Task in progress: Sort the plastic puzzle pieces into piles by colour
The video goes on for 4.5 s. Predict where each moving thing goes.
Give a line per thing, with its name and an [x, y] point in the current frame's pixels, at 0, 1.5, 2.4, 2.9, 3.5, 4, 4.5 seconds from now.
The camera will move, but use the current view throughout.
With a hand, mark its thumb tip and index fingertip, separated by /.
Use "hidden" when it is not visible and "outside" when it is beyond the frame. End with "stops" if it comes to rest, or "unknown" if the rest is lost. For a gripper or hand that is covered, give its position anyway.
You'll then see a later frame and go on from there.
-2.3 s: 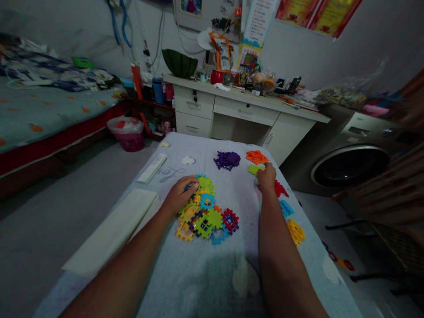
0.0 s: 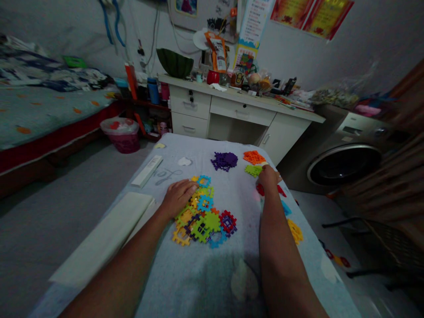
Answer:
blue frame puzzle piece: [203, 181] [260, 194] hidden hidden hidden hidden hidden
lime green window puzzle piece: [205, 226] [205, 226] [205, 226] [204, 222] [206, 211] [203, 205] [213, 203]
right hand: [264, 173]/[261, 169] [261, 185]/[257, 183] [249, 208]/[247, 199] [201, 250]/[206, 205] [209, 225]/[206, 202] [206, 219]/[206, 206] [211, 209]/[208, 196]

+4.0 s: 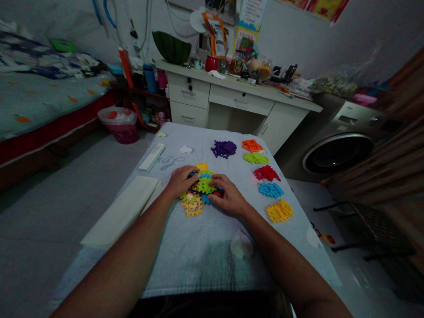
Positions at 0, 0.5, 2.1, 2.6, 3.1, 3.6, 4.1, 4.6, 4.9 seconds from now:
lime green window puzzle piece: [206, 185] [214, 185] [261, 156] hidden hidden hidden hidden hidden hidden
red puzzle piece: [227, 199] [227, 199] [227, 199] [227, 199] [233, 197] [264, 173] [257, 172] hidden hidden
blue frame puzzle piece: [207, 183] [207, 183] [207, 183] [207, 183] [207, 183] [207, 183] [207, 183] [226, 185] [227, 185]

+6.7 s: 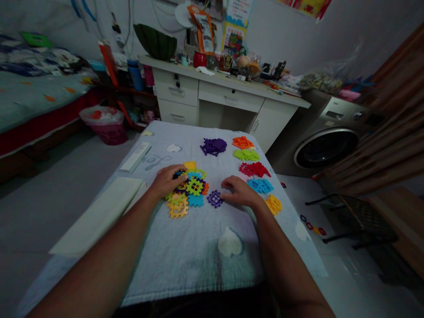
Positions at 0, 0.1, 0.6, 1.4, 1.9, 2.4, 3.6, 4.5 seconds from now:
purple puzzle piece: [215, 199] [215, 199] [216, 197] [220, 146] [213, 145] hidden hidden hidden
yellow puzzle piece: [190, 165] [190, 165] [190, 165] [190, 165] [190, 165] [190, 165] [214, 160] [267, 206]
right hand: [222, 196]/[222, 188] [216, 205]/[216, 189] [219, 194]/[217, 190] [224, 149]/[223, 146] [219, 147]/[215, 143] [206, 161]/[202, 157] [221, 162]/[217, 158] [274, 206]/[267, 201]

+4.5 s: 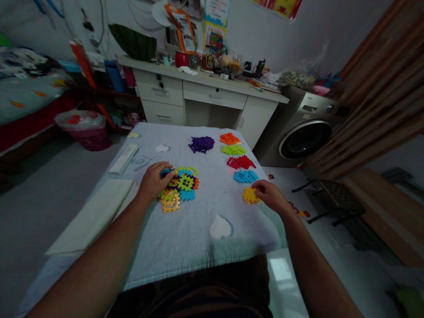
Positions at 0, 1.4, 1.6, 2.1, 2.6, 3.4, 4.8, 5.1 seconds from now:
lime green lattice puzzle piece: [186, 182] [191, 181] [195, 177] [203, 172] [226, 151] hidden hidden hidden
purple frame puzzle piece: hidden hidden hidden [196, 181] [196, 181] [196, 181] [201, 160] [203, 147]
left hand: [175, 172]/[173, 169] [180, 211]/[174, 174] [183, 210]/[177, 177] [178, 190]/[172, 175] [183, 198]/[176, 176] [178, 190]/[173, 173] stops
right hand: [258, 192]/[252, 189] [190, 190]/[191, 176] [193, 184]/[196, 172] [201, 177]/[203, 168] [226, 155]/[226, 149] [209, 161]/[208, 158] [206, 161]/[209, 159] [205, 146]/[209, 144]

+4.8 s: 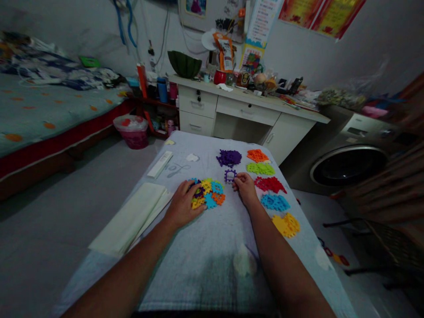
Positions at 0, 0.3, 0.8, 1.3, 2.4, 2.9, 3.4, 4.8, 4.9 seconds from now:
purple frame puzzle piece: [230, 177] [232, 163] [227, 158] [228, 159] hidden hidden hidden hidden hidden
blue puzzle piece: [217, 187] [217, 187] [217, 187] [217, 187] [249, 183] [268, 200] hidden hidden hidden
orange puzzle piece: [219, 199] [219, 199] [219, 199] [219, 199] [219, 199] [219, 199] [219, 199] [234, 186] [241, 178]
right hand: [234, 179]/[238, 177] [234, 161]/[238, 161] [233, 157]/[234, 153] [235, 164]/[232, 158] [248, 190]/[244, 177] [267, 207]/[262, 195] [234, 205]/[232, 192] [232, 191]/[234, 182] [238, 183]/[239, 175]

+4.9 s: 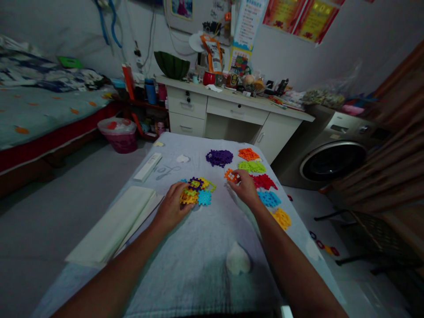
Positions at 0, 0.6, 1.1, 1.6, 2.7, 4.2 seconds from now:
orange puzzle piece: [232, 177] [244, 153] [243, 153] [242, 152] hidden hidden
purple ring puzzle piece: [196, 184] [196, 184] [196, 184] [196, 184] [218, 173] [218, 156]
right hand: [229, 181]/[230, 174] [246, 156]/[246, 152] [247, 154]/[245, 151] [245, 155]/[243, 152] [222, 167]/[217, 171] [221, 169]/[220, 165]

